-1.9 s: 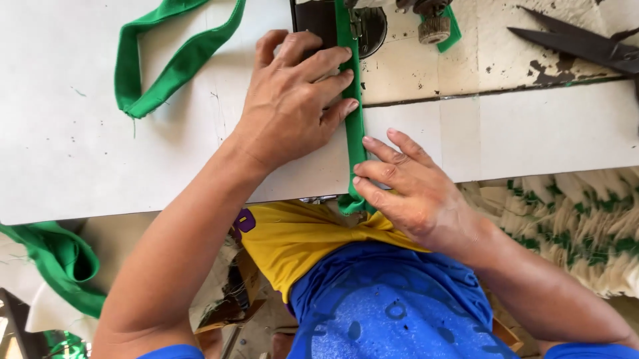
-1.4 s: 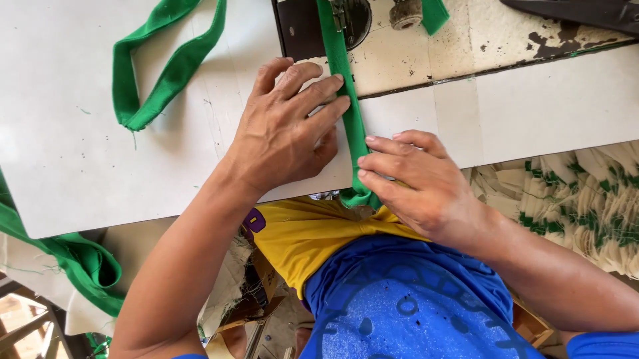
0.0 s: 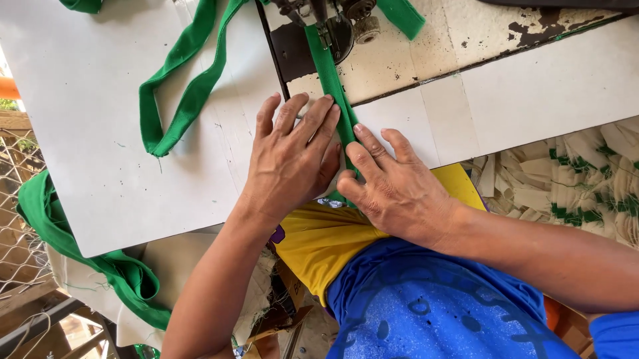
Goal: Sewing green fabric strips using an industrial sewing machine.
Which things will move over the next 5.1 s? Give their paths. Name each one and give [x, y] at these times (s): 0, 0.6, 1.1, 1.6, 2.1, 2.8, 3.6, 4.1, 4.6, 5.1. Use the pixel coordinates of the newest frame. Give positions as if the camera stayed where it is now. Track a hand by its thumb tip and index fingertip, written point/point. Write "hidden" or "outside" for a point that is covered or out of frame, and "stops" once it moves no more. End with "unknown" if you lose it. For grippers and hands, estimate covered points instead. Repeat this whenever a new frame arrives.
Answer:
long green fabric strip: [342, 115] [348, 122] [350, 125] [351, 128] [341, 123] [329, 103] [328, 87] [325, 98] [388, 209] [339, 154]
left hand: [337, 138]/[335, 109] [342, 140]/[342, 119] [346, 153]/[344, 120] [342, 147]/[347, 119] [332, 136]/[337, 109] [316, 99]/[326, 81] [318, 112]/[331, 93] [303, 89]/[316, 74] [360, 201]/[370, 190] [317, 162]/[328, 157]
right hand: [353, 180]/[353, 178] [373, 179]/[366, 175] [377, 181]/[371, 184] [374, 193]/[361, 187] [358, 165]/[347, 160] [336, 119]/[332, 121] [341, 124]/[333, 113] [345, 86]/[328, 81] [406, 205]/[417, 178] [376, 224]/[379, 225]

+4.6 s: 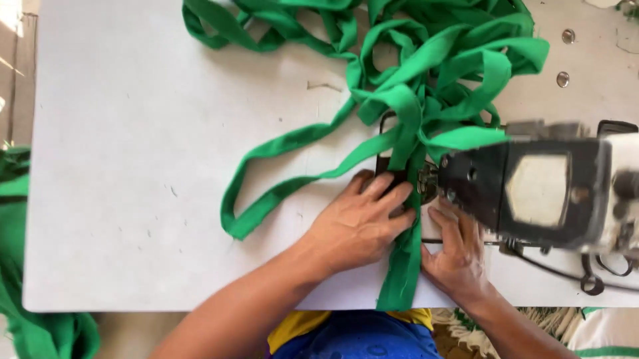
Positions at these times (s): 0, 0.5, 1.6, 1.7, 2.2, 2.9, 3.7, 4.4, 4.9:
long green fabric strip: [409, 234] [392, 175] [382, 192] [382, 185] [384, 194] [390, 197] [385, 204] [397, 200] [389, 198]
left hand: [392, 223]/[405, 214] [366, 179]/[384, 176] [379, 292]/[370, 296] [380, 288]/[365, 294] [388, 289]/[380, 289] [390, 259]/[374, 251] [386, 274]/[373, 269] [399, 280]/[397, 278] [402, 285]/[394, 267]
right hand: [418, 233]/[433, 210] [395, 247]/[396, 248] [401, 162]/[411, 161] [398, 202]/[422, 213] [527, 314]/[547, 325] [402, 234]/[394, 243] [391, 263]/[399, 262] [402, 275]/[407, 277] [406, 281]/[386, 265]

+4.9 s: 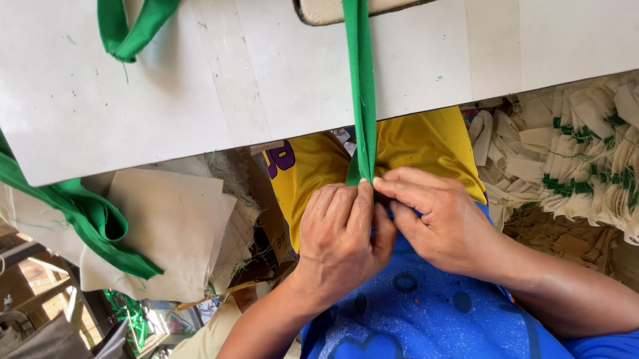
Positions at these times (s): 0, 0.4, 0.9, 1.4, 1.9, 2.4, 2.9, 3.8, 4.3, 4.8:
long green fabric strip: [363, 100] [361, 104] [376, 92] [377, 73] [372, 66] [381, 53] [389, 80] [367, 57] [358, 57] [363, 46]
left hand: [380, 202]/[370, 182] [370, 202]/[365, 190] [368, 52]/[377, 39] [385, 22]/[355, 41] [367, 40]/[341, 58] [378, 22]/[353, 40] [385, 11]/[355, 44] [368, 57]/[360, 20] [353, 40]/[350, 9] [359, 38]/[350, 10]
right hand: [390, 199]/[367, 184] [369, 188]/[357, 168] [382, 173]/[376, 171] [379, 174]/[391, 183] [385, 166]/[387, 177] [373, 169]/[382, 174] [397, 165]/[389, 174] [377, 178]/[366, 176] [360, 163]/[354, 150] [378, 136]/[363, 126]

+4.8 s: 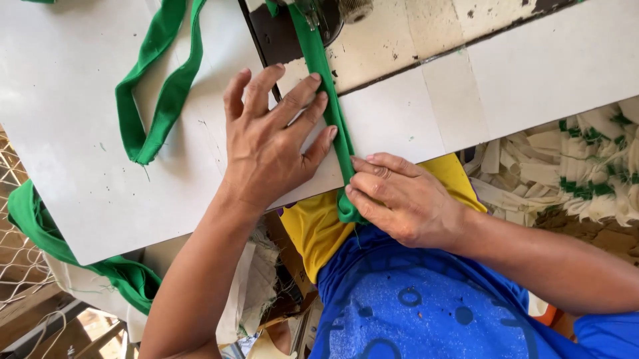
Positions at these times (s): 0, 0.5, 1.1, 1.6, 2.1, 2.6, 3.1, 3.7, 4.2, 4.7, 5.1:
long green fabric strip: [337, 125] [334, 112] [332, 104] [324, 93] [319, 94] [314, 90] [328, 111] [332, 113] [331, 114] [319, 86] [322, 86]
left hand: [333, 119]/[322, 97] [334, 113]/[328, 87] [332, 108]/[315, 87] [323, 131]/[320, 103] [313, 122]/[312, 108] [314, 136]/[307, 111] [311, 124]/[320, 91] [321, 130]/[330, 97] [317, 126]/[331, 100] [308, 108]/[314, 82] [310, 112]/[318, 85]
right hand: [364, 198]/[350, 189] [349, 180]/[339, 170] [354, 145]/[344, 147] [342, 155]/[349, 153] [338, 149]/[341, 154] [336, 154]/[332, 153] [349, 157]/[343, 157] [353, 163]/[337, 155] [350, 159]/[333, 144] [333, 112]/[326, 112] [334, 116]/[332, 118]

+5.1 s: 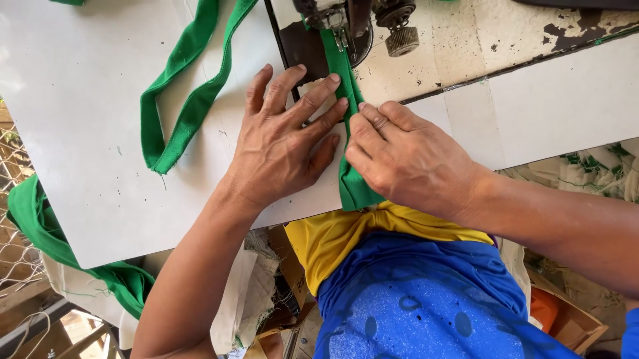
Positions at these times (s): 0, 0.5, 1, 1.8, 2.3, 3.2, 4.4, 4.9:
long green fabric strip: [350, 105] [351, 113] [352, 111] [342, 108] [343, 106] [364, 164] [373, 195] [372, 198]
left hand: [337, 130]/[346, 103] [334, 129]/[348, 102] [335, 138]/[354, 111] [327, 108]/[347, 84] [316, 84]/[340, 53] [388, 260]/[375, 235] [378, 274]/[377, 282] [386, 285]/[378, 286]
right hand: [361, 135]/[358, 136] [368, 139]/[354, 128] [372, 144]/[355, 133] [358, 103]/[342, 100] [355, 74]/[340, 76] [371, 258]/[379, 265] [399, 263]/[402, 269] [395, 273]/[400, 275]

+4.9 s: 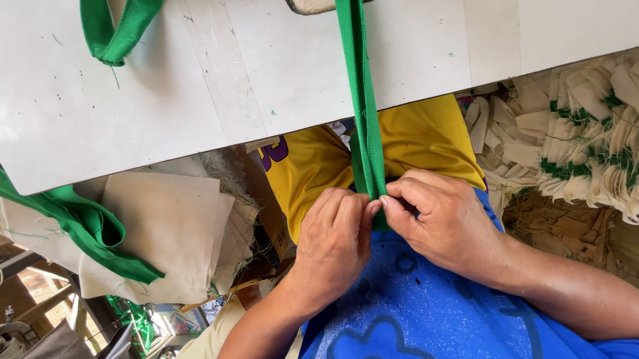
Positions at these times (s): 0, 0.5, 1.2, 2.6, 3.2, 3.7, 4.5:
long green fabric strip: [364, 110] [353, 111] [354, 112] [367, 102] [366, 96] [362, 99] [366, 81]
left hand: [375, 205]/[366, 209] [351, 200]/[347, 209] [362, 205]/[359, 192] [361, 52]/[334, 74] [375, 50]/[342, 71] [345, 65]/[321, 82] [349, 70]/[365, 62]
right hand: [385, 197]/[390, 201] [367, 202]/[381, 209] [367, 201]/[388, 215] [382, 190]/[369, 187] [386, 190]/[371, 188] [384, 182]/[382, 191] [383, 179]/[385, 189]

